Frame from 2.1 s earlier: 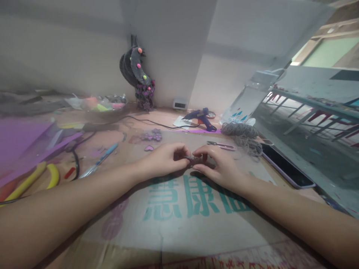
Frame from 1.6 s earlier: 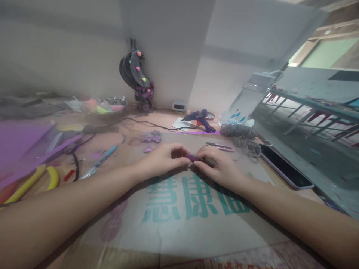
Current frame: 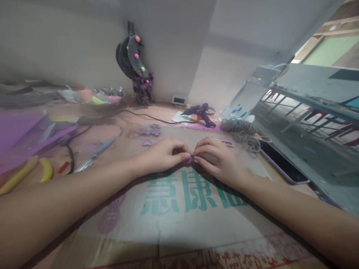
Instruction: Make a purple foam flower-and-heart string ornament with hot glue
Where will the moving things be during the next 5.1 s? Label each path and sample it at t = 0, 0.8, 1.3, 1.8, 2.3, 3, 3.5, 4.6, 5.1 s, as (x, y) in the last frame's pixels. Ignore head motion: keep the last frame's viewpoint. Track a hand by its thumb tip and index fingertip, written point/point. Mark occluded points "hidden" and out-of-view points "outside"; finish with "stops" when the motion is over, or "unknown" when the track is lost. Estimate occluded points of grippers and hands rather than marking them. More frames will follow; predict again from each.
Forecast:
purple foam heart: (191, 158) (191, 159) (190, 151) (192, 152) (193, 157) (192, 153) (195, 158) (188, 149) (191, 155)
left hand: (191, 156)/(190, 160) (191, 155)/(190, 160) (188, 151)/(189, 153) (188, 154)/(190, 154) (193, 158)/(192, 157) (191, 152)/(190, 154) (193, 158)/(192, 159) (189, 146)/(191, 142) (192, 159)/(195, 153)
right hand: (195, 156)/(194, 157) (196, 156)/(195, 156) (198, 153)/(194, 148) (199, 154)/(196, 153) (199, 155)/(197, 156) (199, 151)/(195, 148) (198, 156)/(196, 158) stops

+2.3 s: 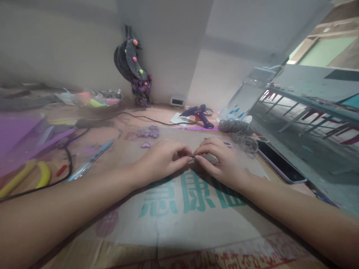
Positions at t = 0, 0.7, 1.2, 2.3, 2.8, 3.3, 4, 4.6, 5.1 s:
purple foam heart: (191, 158) (190, 154) (193, 159) (187, 151) (189, 156) (190, 156) (188, 154) stops
left hand: (191, 159)/(190, 158) (189, 153)/(188, 155) (191, 159)/(190, 160) (187, 147)/(189, 143) (190, 160)/(193, 154) (188, 154)/(186, 158) (187, 153)/(186, 157) (184, 153)/(190, 152) (186, 152)/(192, 151)
right hand: (197, 156)/(195, 157) (197, 152)/(193, 149) (196, 157)/(194, 159) (196, 153)/(195, 158) (198, 153)/(194, 157) (197, 152)/(198, 158) (193, 156)/(197, 158) (194, 154)/(192, 153) (195, 153)/(193, 153)

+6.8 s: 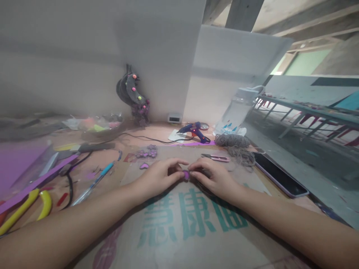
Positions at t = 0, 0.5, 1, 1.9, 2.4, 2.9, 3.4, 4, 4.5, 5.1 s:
purple foam heart: (186, 176) (186, 176) (187, 174) (187, 176) (187, 175) (186, 176) (186, 173) (187, 174) (192, 188) (192, 188)
gray yarn strand: hidden hidden hidden hidden hidden hidden (189, 171) (191, 174) (191, 177) (197, 180)
left hand: (186, 173)/(190, 165) (186, 173)/(190, 169) (186, 174)/(189, 173) (188, 174)/(184, 180) (186, 172)/(184, 178) (187, 173)/(184, 180) (188, 173)/(185, 178) (188, 175)/(186, 177) (191, 185)/(191, 182) (192, 188)/(190, 186)
right hand: (192, 172)/(189, 172) (192, 172)/(190, 175) (192, 173)/(192, 175) (191, 176)/(192, 179) (189, 177)/(189, 171) (192, 175)/(191, 178) (191, 175)/(189, 171) (191, 174)/(189, 177) (194, 171)/(191, 175) (193, 183)/(189, 181)

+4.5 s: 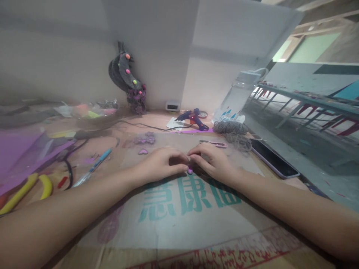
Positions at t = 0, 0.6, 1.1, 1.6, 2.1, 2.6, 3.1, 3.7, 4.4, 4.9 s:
purple foam heart: (190, 171) (190, 172) (180, 154) (174, 151) (183, 158) hidden hidden (174, 161) stops
gray yarn strand: (190, 161) (195, 164) (200, 166) (201, 146) (196, 151) (195, 149) (202, 160) (201, 159) (184, 153) (184, 154)
pink thread snips: (214, 144) (214, 144) hidden hidden hidden hidden (211, 143) (213, 130) (193, 152) (192, 153)
left hand: (189, 169)/(189, 166) (190, 172)/(188, 170) (180, 154)/(179, 154) (171, 150)/(173, 153) (181, 161)/(189, 148) (186, 156)/(186, 163) (183, 150)/(182, 156) (181, 144)/(184, 153) (181, 154)/(187, 149) (183, 156)/(188, 151)
right hand: (192, 156)/(189, 160) (191, 167)/(187, 166) (198, 148)/(197, 157) (207, 135)/(202, 146) (205, 144)/(197, 152) (205, 141)/(199, 149) (211, 138)/(205, 131) (214, 134)/(211, 134) (196, 158)/(190, 148) (195, 160)/(188, 148)

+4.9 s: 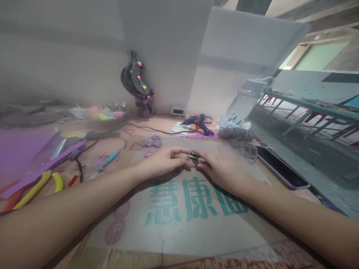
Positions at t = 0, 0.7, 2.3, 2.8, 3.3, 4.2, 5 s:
purple foam heart: (181, 167) (181, 168) hidden (182, 170) (186, 171) (194, 173) (195, 176)
gray yarn strand: (190, 158) (188, 158) (190, 160) (207, 165) (204, 162) (196, 156) (196, 156)
pink thread snips: (197, 158) (196, 157) (196, 159) (207, 144) (209, 147) stops
left hand: (189, 160)/(193, 155) (187, 151)/(190, 161) (190, 163)/(195, 157) (190, 161)/(192, 155) (190, 154)/(186, 155) (172, 122)/(173, 122) (139, 144)/(140, 144)
right hand: (200, 164)/(194, 153) (199, 165)/(193, 153) (199, 165)/(192, 155) (208, 149)/(204, 137) (203, 154)/(196, 146) (194, 171)/(188, 167) (195, 170)/(192, 178)

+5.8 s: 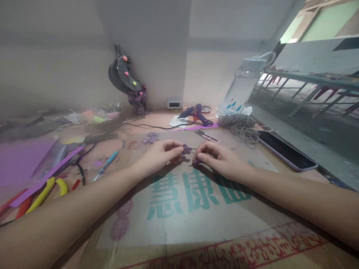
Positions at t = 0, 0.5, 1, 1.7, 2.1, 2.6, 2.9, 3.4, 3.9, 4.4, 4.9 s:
purple foam heart: (197, 161) (196, 161) (196, 162) (195, 165) (194, 164) (194, 164) (194, 167) stops
purple foam flower: (186, 149) (182, 149) (187, 150) (190, 155) (189, 156) (188, 157) (189, 160) (188, 162) (189, 162) (188, 162) (190, 159)
left hand: (186, 148)/(184, 151) (182, 144)/(180, 149) (186, 149)/(183, 150) (188, 156)/(191, 156) (179, 151)/(186, 152) (186, 150)/(187, 150) (191, 157)/(187, 156) (181, 142)/(178, 150) (189, 154)/(186, 159) (177, 134)/(173, 146) (191, 159)/(189, 160)
right hand: (196, 155)/(198, 159) (195, 155)/(196, 159) (195, 155)/(196, 158) (194, 160)/(193, 162) (195, 158)/(194, 160) (194, 158)/(194, 161) (194, 160)/(192, 163) stops

